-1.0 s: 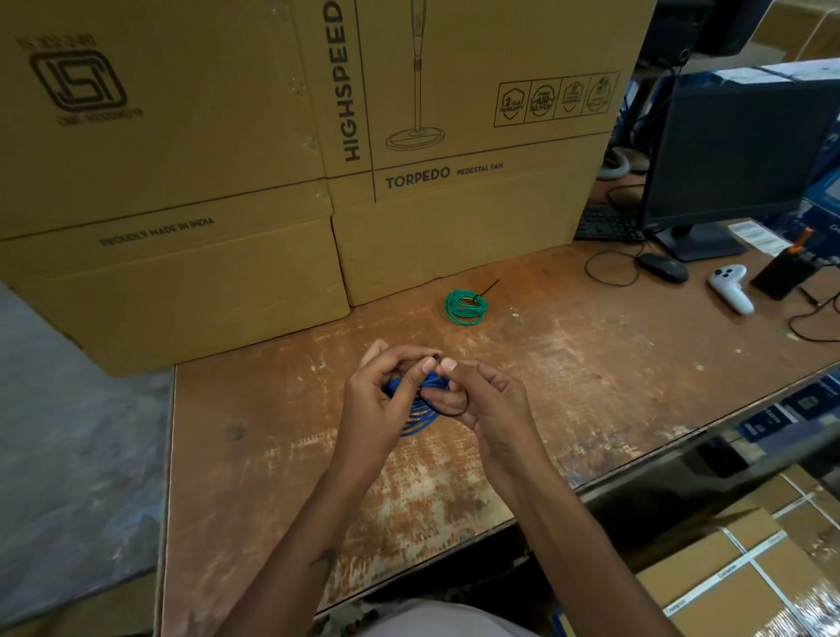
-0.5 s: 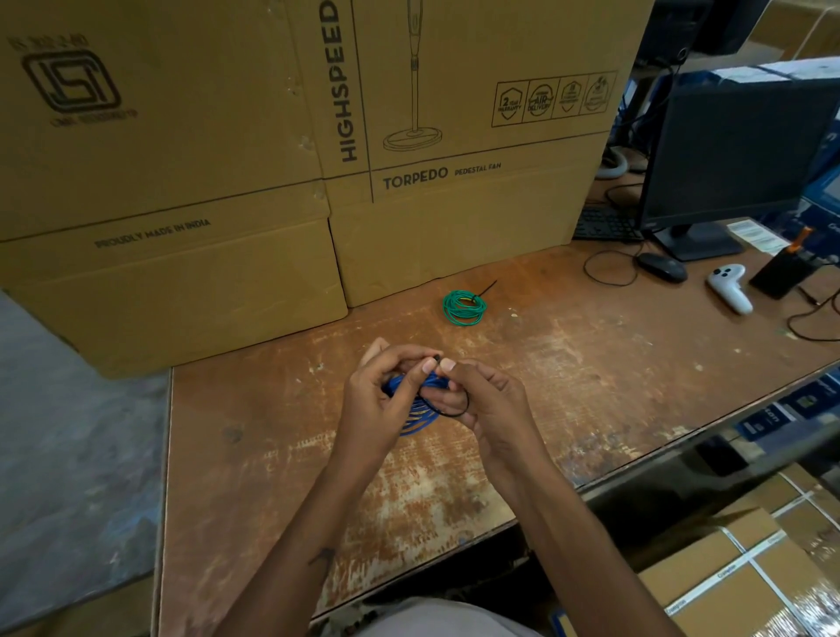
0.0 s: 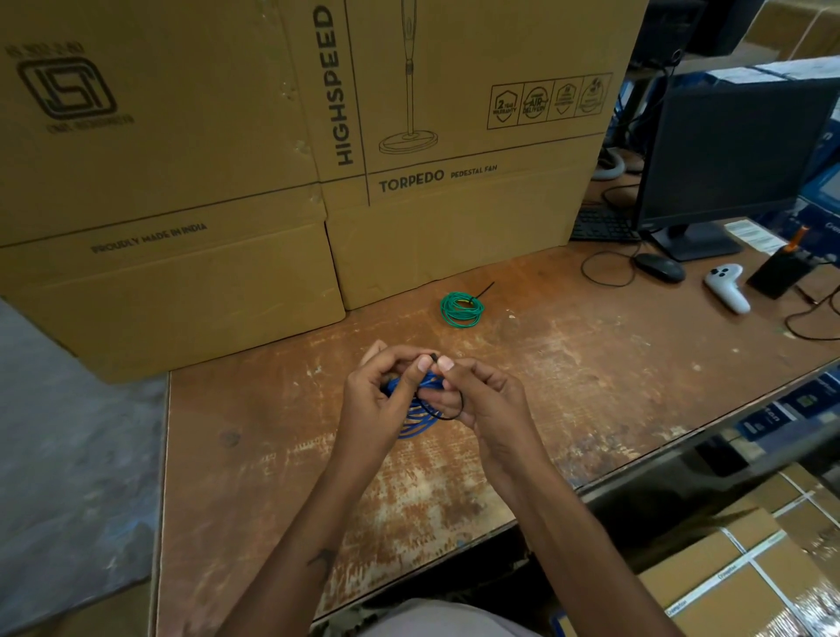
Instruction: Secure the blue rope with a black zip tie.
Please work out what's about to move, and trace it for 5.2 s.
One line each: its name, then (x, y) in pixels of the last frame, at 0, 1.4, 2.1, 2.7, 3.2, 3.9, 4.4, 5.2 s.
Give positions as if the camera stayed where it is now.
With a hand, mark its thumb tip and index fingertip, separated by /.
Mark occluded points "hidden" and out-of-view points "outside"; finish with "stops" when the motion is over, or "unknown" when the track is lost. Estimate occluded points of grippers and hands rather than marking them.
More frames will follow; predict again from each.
coiled blue rope: (415, 402) (413, 402) (408, 418) (419, 421) (439, 441) (449, 439) (448, 433) (436, 420)
black zip tie: (459, 402) (460, 402) (445, 397) (447, 398) (455, 372) (453, 354) (437, 356) (421, 361)
left hand: (422, 357)/(432, 355) (424, 362)/(434, 357) (428, 368)/(432, 366) (426, 370)/(433, 378) (447, 388)/(456, 400) (443, 383)/(441, 403) (443, 374)/(435, 397) (425, 371)/(415, 386)
right hand: (437, 362)/(440, 379) (437, 364)/(439, 377) (437, 374)/(433, 387) (436, 360)/(431, 363) (452, 314)/(453, 324) (451, 319)/(451, 334) (437, 331)/(424, 347) (433, 339)/(426, 348)

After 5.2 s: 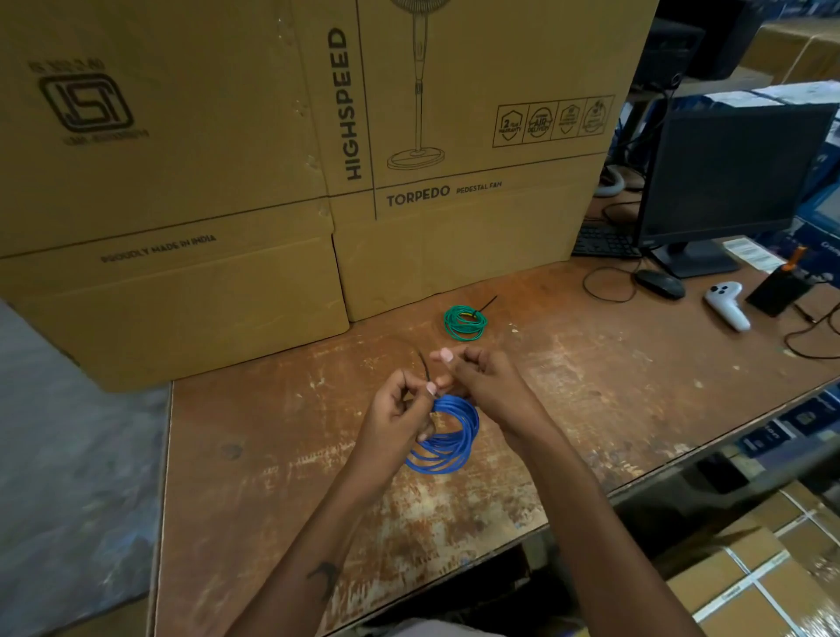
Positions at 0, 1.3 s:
coiled blue rope: (442, 435) (423, 335)
black zip tie: (428, 376) (441, 310)
left hand: (432, 385)/(422, 400) (411, 329)/(408, 333)
right hand: (440, 354)/(433, 363) (434, 330)/(445, 328)

